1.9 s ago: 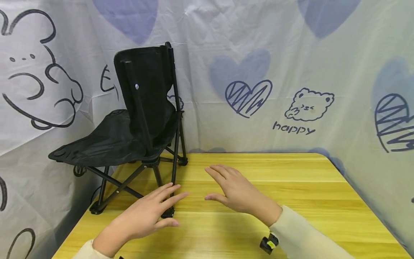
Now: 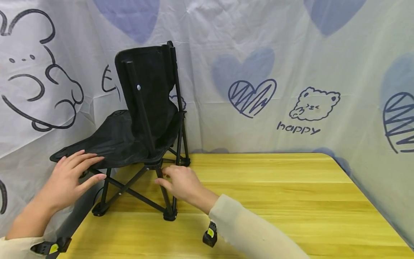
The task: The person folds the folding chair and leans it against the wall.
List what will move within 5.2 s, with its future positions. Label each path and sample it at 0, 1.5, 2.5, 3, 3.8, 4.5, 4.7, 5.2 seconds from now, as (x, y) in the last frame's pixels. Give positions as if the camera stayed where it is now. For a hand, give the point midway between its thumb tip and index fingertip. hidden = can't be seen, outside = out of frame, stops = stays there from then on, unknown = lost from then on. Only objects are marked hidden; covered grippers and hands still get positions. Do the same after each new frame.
black folding chair: (141, 138) (163, 138) (182, 139) (190, 139) (202, 140) (210, 139) (210, 140) (214, 140)
left hand: (109, 166) (105, 173) (133, 187) (148, 192) (180, 196) (210, 203) (209, 204) (190, 190)
right hand: (160, 176) (191, 172) (215, 164) (227, 158) (220, 163) (208, 181) (212, 179) (224, 177)

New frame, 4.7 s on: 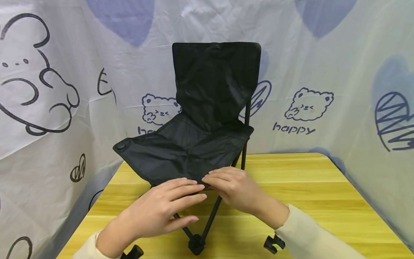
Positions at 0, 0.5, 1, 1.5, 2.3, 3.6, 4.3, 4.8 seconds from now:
black folding chair: (202, 141) (206, 141) (207, 141) (208, 141) (217, 141) (226, 141) (233, 140) (233, 140)
left hand: (201, 205) (183, 191) (184, 192) (192, 196) (173, 182) (172, 181) (181, 179) (180, 178)
right hand: (206, 180) (218, 177) (209, 187) (205, 194) (241, 190) (284, 183) (294, 180) (294, 178)

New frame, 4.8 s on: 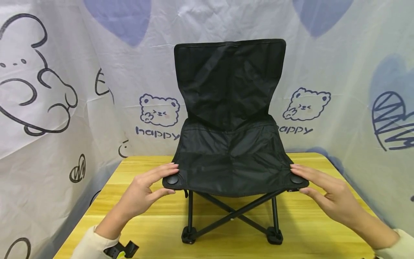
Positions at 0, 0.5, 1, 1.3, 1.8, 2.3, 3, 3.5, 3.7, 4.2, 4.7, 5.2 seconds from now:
left hand: (177, 179) (179, 177) (181, 172) (182, 169) (184, 163) (186, 159) (191, 152) (197, 148) (200, 147) (202, 145) (215, 144) (218, 145)
right hand: (291, 178) (289, 174) (286, 169) (283, 166) (280, 161) (276, 157) (269, 150) (265, 148) (264, 147) (258, 145) (247, 142) (241, 142)

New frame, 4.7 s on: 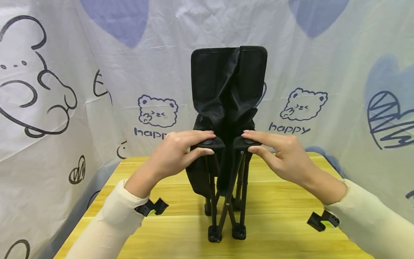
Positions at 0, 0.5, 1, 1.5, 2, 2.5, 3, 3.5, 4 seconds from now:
left hand: (212, 144) (215, 144) (217, 144) (215, 145) (209, 147) (197, 154) (186, 159) (187, 171) (190, 183)
right hand: (243, 141) (237, 142) (234, 142) (235, 143) (239, 149) (248, 152) (258, 155) (259, 170) (254, 182)

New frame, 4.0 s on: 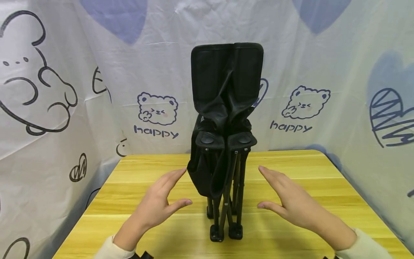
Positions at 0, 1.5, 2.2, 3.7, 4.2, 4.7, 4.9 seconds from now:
black folding chair: (225, 133) (225, 133) (225, 132) (227, 120) (227, 116) (228, 112) (228, 110)
left hand: (189, 182) (211, 208) (213, 206) (215, 184) (216, 181) (217, 175) (217, 173)
right hand: (255, 182) (235, 204) (233, 203) (233, 181) (232, 179) (232, 173) (232, 170)

